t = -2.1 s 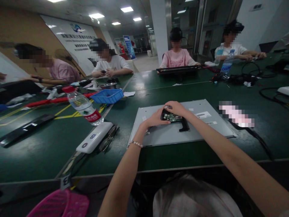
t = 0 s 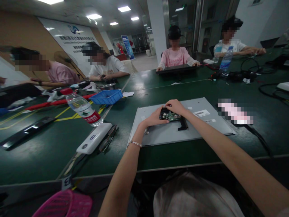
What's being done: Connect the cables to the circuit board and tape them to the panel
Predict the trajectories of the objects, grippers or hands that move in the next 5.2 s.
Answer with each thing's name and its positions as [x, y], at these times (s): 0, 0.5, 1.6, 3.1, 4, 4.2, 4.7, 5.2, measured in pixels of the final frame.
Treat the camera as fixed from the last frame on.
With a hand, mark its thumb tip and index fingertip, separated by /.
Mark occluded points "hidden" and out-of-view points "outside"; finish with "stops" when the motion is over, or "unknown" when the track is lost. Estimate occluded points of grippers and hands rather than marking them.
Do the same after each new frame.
small white tape piece: hidden hidden hidden hidden [189, 108] [189, 108] [188, 111] [183, 114]
left hand: [168, 123]/[165, 106] [168, 123]/[166, 106] [169, 123]/[165, 106] [168, 123]/[165, 106] [180, 123]/[184, 114] stops
right hand: [167, 106]/[165, 107] [166, 103]/[167, 107] [170, 104]/[167, 105] [170, 106]/[167, 106] [191, 110]/[190, 107] [191, 109]/[190, 107] [190, 109]/[188, 109] [184, 114]/[182, 113]

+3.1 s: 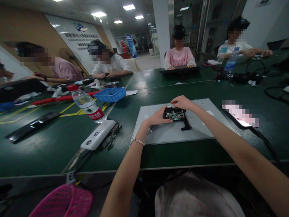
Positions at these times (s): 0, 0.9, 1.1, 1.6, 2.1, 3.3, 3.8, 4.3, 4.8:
small white tape piece: hidden [193, 108] [193, 108] [192, 110] [186, 114] stops
left hand: [172, 122]/[168, 105] [184, 123]/[188, 114] [184, 122]/[187, 113] [183, 122]/[187, 110] [183, 122]/[188, 112] [181, 122]/[186, 116] [182, 122]/[187, 115] [169, 109]/[171, 104] [146, 116]/[147, 111]
right hand: [174, 105]/[171, 105] [194, 109]/[193, 107] [195, 109]/[193, 107] [194, 109]/[191, 109] [188, 113]/[185, 113] [187, 114]/[184, 114] [187, 113]/[184, 113] [188, 110]/[185, 110] [187, 112]/[182, 112]

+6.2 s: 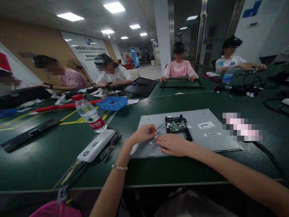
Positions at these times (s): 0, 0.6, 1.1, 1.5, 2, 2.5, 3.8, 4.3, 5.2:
long white tape strip: [155, 136] [156, 137] [155, 137] [156, 136] [156, 136] [156, 136] [160, 136] [151, 123] [151, 124]
small white tape piece: [189, 127] [189, 127] [189, 127] [189, 127] [189, 127] [189, 127] [196, 118] hidden hidden
small white tape piece: [169, 116] [169, 116] [169, 116] [169, 116] [169, 116] [169, 116] [169, 116] [183, 114] [183, 111]
left hand: [156, 134]/[155, 133] [155, 134]/[153, 135] [155, 136]/[153, 134] [155, 134]/[153, 134] [155, 132]/[153, 133] [154, 129]/[155, 124] [156, 134]/[155, 133] [149, 124]/[148, 125] [147, 125]/[149, 122]
right hand: [161, 151]/[156, 145] [162, 149]/[160, 149] [162, 149]/[158, 148] [161, 149]/[156, 145] [163, 148]/[160, 147] [165, 143]/[160, 142] [196, 120]/[196, 118] [184, 116]/[182, 113] [184, 112]/[180, 112]

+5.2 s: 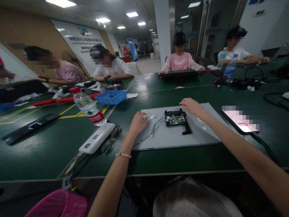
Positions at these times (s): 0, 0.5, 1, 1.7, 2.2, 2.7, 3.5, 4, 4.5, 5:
small white tape piece: hidden hidden hidden [194, 111] [194, 111] [194, 111] [195, 111] [195, 112] [193, 113] [185, 120]
small white tape piece: [182, 105] [183, 106] [185, 106] [171, 108] [170, 110] [170, 110] hidden hidden [168, 111] [168, 111]
left hand: [146, 118]/[148, 116] [157, 115]/[155, 107] [175, 123]/[169, 107] [173, 123]/[169, 108] [173, 123]/[169, 108] [173, 124]/[170, 108] [177, 121]/[178, 110] [179, 122]/[181, 116] [181, 125]/[185, 117] [183, 127]/[186, 117]
right hand: [183, 105]/[179, 106] [190, 106]/[186, 102] [186, 108]/[186, 108] [173, 109]/[172, 110] [173, 111]/[170, 112] [172, 111]/[169, 110] [195, 112]/[194, 110] [196, 112]/[195, 112] [195, 114]/[193, 114] [187, 120]/[185, 120]

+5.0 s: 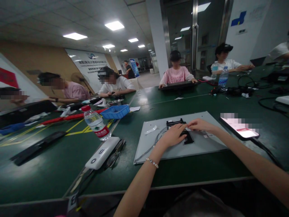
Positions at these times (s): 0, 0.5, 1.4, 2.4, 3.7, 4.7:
long white tape strip: [151, 130] [151, 130] [151, 130] [151, 130] [157, 130] [160, 135]
left hand: [186, 136]/[188, 125] [184, 131]/[187, 127] [185, 134]/[189, 131] [173, 123]/[175, 118] [154, 128]/[155, 128] [157, 129]/[156, 132]
right hand: [189, 128]/[187, 129] [190, 128]/[188, 129] [189, 130]/[188, 130] [191, 124]/[190, 125] [192, 128]/[190, 128] [190, 123]/[186, 122]

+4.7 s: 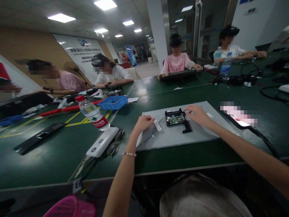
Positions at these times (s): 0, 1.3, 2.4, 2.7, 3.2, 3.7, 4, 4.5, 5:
long white tape strip: [158, 125] [158, 128] [159, 126] [152, 124] hidden hidden hidden hidden hidden
small white tape piece: [168, 110] [168, 110] [168, 110] [168, 110] [168, 110] [168, 110] [169, 110] [186, 105] [188, 108]
left hand: [154, 120]/[153, 123] [157, 125]/[157, 122] [156, 120]/[157, 119] [150, 118]/[153, 117] [151, 118]/[152, 113] [153, 118]/[153, 113] stops
right hand: [187, 113]/[183, 112] [164, 143]/[163, 138] [189, 111]/[187, 112] [189, 117]/[187, 116] [193, 114]/[192, 115] [179, 109]/[177, 107] [170, 111]/[168, 112] [187, 106]/[185, 107] [192, 107]/[189, 107]

